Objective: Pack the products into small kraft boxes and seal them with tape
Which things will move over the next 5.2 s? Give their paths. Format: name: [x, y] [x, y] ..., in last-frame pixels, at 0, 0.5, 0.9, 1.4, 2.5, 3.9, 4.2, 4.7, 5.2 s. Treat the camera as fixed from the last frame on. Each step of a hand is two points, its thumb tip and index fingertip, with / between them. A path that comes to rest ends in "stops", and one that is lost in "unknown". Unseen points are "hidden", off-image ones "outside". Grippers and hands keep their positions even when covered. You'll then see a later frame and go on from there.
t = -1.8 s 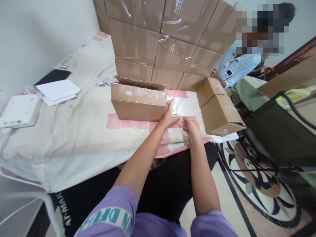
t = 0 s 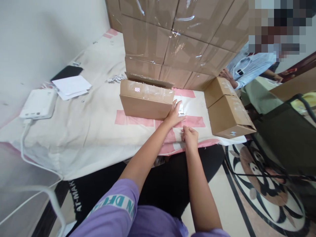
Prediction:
left hand: [183, 118]/[182, 102] [178, 116]/[181, 102] [179, 103]/[179, 100] [182, 109]/[179, 101] [183, 108]/[179, 101] [182, 116]/[180, 102] stops

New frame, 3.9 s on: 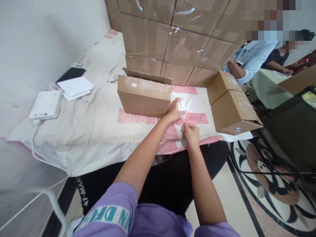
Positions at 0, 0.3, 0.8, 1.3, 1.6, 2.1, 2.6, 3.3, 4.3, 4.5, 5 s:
left hand: [185, 113]/[182, 99] [185, 112]/[182, 98] [185, 111]/[181, 99] [185, 113]/[181, 99] [185, 113]/[181, 99] [185, 113]/[182, 99] [186, 113]/[182, 98] [185, 114]/[182, 99] [180, 120]/[182, 99] stops
right hand: [184, 123]/[184, 129] [184, 123]/[184, 129] [184, 123]/[183, 129] [184, 123]/[183, 128] [184, 123]/[183, 129] [184, 123]/[182, 128] [184, 123]/[183, 128] [184, 122]/[182, 127] [182, 125]/[183, 130] [183, 124]/[184, 130] [190, 121]/[191, 131]

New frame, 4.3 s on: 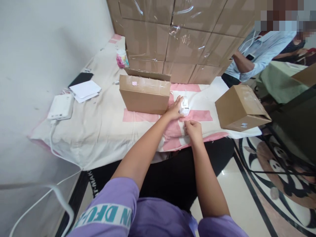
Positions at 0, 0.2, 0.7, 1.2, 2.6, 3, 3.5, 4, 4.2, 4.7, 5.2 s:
short strip of clear tape: [185, 124] [186, 122] [188, 118] [195, 118] [134, 51] [133, 67] [128, 63] [130, 63] [132, 66] [133, 71] [134, 75]
left hand: [183, 118]/[184, 97] [183, 117]/[184, 97] [183, 117]/[184, 98] [185, 115]/[184, 100] [137, 43]/[137, 50] [136, 60]/[138, 61] [132, 61]/[136, 43] [133, 65]/[138, 54] [134, 71]/[141, 58] [136, 77]/[144, 62] [135, 77]/[145, 62]
right hand: [185, 122]/[186, 127] [186, 121]/[187, 127] [192, 117]/[194, 127] [200, 119]/[200, 131] [157, 80]/[161, 71] [160, 87]/[158, 78] stops

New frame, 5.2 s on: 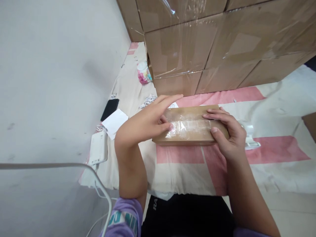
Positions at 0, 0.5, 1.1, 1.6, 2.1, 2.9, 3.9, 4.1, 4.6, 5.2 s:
left hand: [173, 125]/[187, 98] [171, 120]/[184, 99] [176, 126]/[185, 105] [175, 125]/[189, 109] [172, 126]/[192, 115] [167, 118]/[173, 104] [164, 112]/[167, 116] [165, 111]/[169, 113] [164, 116]/[174, 113] [173, 122]/[176, 113]

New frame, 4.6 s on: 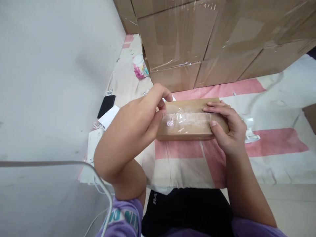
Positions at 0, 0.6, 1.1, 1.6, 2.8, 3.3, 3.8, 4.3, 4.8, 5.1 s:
left hand: [159, 109]/[170, 106] [170, 116]/[172, 105] [171, 115]/[174, 104] [172, 111]/[177, 100] [174, 111]/[179, 94] [172, 112]/[181, 87] [172, 112]/[181, 86] [172, 110]/[182, 87] [165, 90]/[172, 89] [166, 101]/[177, 94]
right hand: [209, 122]/[208, 112] [208, 122]/[205, 116] [208, 122]/[205, 116] [208, 123]/[205, 116] [207, 123]/[204, 118] [208, 123]/[204, 118] [197, 132]/[186, 127] [169, 134]/[164, 122] [169, 135]/[163, 130] [169, 133]/[163, 131]

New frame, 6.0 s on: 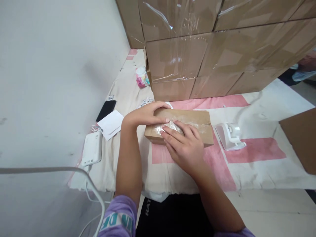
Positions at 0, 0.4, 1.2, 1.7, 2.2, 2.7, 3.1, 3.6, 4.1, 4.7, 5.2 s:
left hand: [171, 120]/[172, 110] [171, 119]/[172, 112] [169, 106]/[168, 110] [169, 105]/[168, 109] [168, 104]/[168, 108] [130, 106]/[129, 115] [98, 127]/[97, 126] [141, 107]/[137, 102] [143, 106]/[139, 104] [138, 107]/[139, 107] [140, 110]/[142, 108]
right hand: [168, 138]/[162, 134] [168, 138]/[162, 133] [167, 138]/[162, 134] [169, 136]/[161, 136] [169, 141]/[162, 145] [152, 160]/[149, 167] [150, 158]/[145, 164] [150, 156]/[145, 161] stops

